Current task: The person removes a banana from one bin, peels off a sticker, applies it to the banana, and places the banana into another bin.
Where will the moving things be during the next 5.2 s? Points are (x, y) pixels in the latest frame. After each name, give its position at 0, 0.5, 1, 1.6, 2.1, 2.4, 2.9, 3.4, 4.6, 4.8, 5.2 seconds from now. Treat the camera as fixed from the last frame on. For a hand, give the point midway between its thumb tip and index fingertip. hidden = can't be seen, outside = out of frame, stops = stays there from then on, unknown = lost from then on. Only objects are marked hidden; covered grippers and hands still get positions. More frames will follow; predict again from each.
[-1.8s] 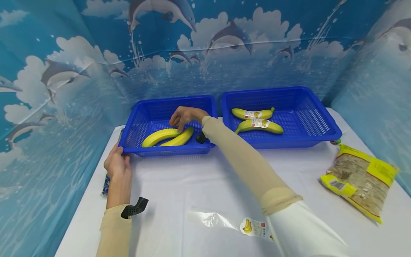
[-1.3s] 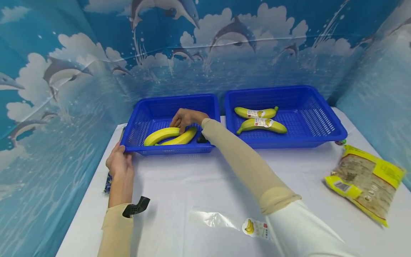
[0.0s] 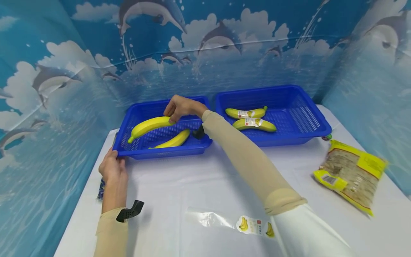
yellow banana: (150, 124) (148, 118) (149, 115) (158, 114) (173, 115) (182, 121) (198, 134) (212, 150) (226, 168) (227, 169) (228, 171)
right hand: (173, 119) (172, 112) (177, 109) (187, 109) (202, 112) (212, 118) (228, 133) (242, 151) (254, 171) stops

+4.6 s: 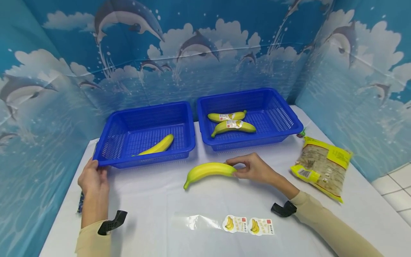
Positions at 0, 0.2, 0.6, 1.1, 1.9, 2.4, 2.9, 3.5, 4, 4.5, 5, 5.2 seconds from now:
clear sticker backing strip: (222, 223) (222, 223) (222, 223) (222, 223) (222, 223) (222, 223) (222, 223) (222, 219) (218, 203) (217, 199) stops
white banana sticker: (235, 224) (235, 224) (235, 224) (235, 224) (235, 224) (235, 224) (235, 224) (234, 221) (228, 204) (227, 201) stops
left hand: (101, 158) (100, 159) (101, 158) (89, 159) (209, 186) (231, 218) (228, 219) (225, 221) (221, 205) (220, 201) stops
right hand: (236, 170) (236, 171) (237, 172) (236, 174) (236, 173) (237, 173) (237, 173) (238, 172) (235, 179) (227, 195) stops

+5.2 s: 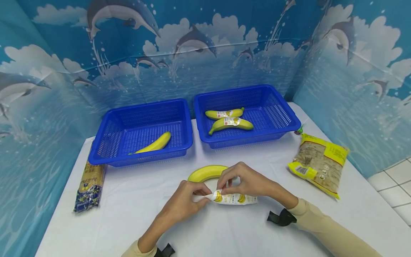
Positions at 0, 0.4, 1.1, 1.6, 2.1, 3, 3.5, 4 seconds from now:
clear sticker backing strip: (215, 196) (214, 197) (214, 198) (215, 202) (215, 203) (213, 206) stops
white banana sticker: (225, 198) (225, 198) (225, 196) (226, 200) (227, 199) (230, 199) (228, 194) (223, 186)
left hand: (218, 199) (218, 200) (219, 203) (219, 207) (217, 200) (214, 202) (213, 204) (216, 188)
right hand: (225, 194) (226, 193) (227, 194) (228, 197) (229, 198) (231, 193) (229, 188) (225, 180)

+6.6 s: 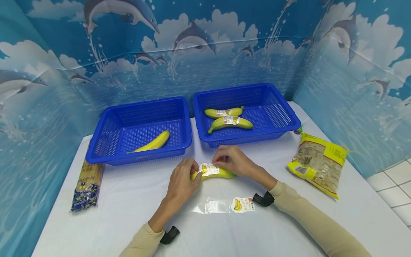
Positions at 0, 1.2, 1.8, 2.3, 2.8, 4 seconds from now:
yellow banana: (209, 171) (210, 171) (215, 169) (224, 161) (241, 140) (232, 116)
white banana sticker: (209, 169) (209, 170) (214, 168) (224, 159) (243, 137) (234, 112)
left hand: (205, 172) (209, 173) (213, 171) (222, 163) (207, 145) (207, 136)
right hand: (219, 165) (218, 172) (219, 164) (227, 156) (246, 132) (236, 109)

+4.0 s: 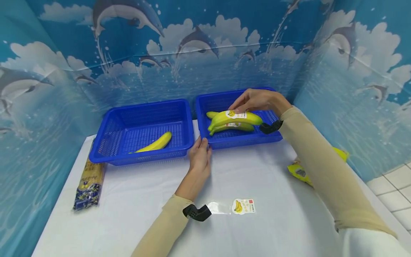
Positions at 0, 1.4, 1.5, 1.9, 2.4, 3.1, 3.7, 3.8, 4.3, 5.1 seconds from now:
yellow banana: (234, 118) (231, 128) (231, 128) (231, 132) stops
white banana sticker: (236, 114) (234, 127) stops
left hand: (209, 137) (210, 137) (210, 137) (210, 137) (210, 136) (216, 143) (216, 157) (214, 158) (196, 160) (88, 136)
right hand: (238, 111) (237, 125) (237, 125) (237, 125) (236, 121) (229, 119) (216, 135) (213, 138) (202, 145) (196, 141)

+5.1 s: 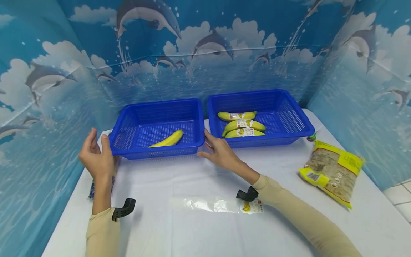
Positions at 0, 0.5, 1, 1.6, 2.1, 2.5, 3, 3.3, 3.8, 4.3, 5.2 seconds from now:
left hand: (106, 131) (108, 144) unknown
right hand: (208, 141) (207, 141) (207, 141) (207, 137) (195, 132) (183, 122) (176, 123) (175, 126) (176, 131) (177, 135) (175, 132)

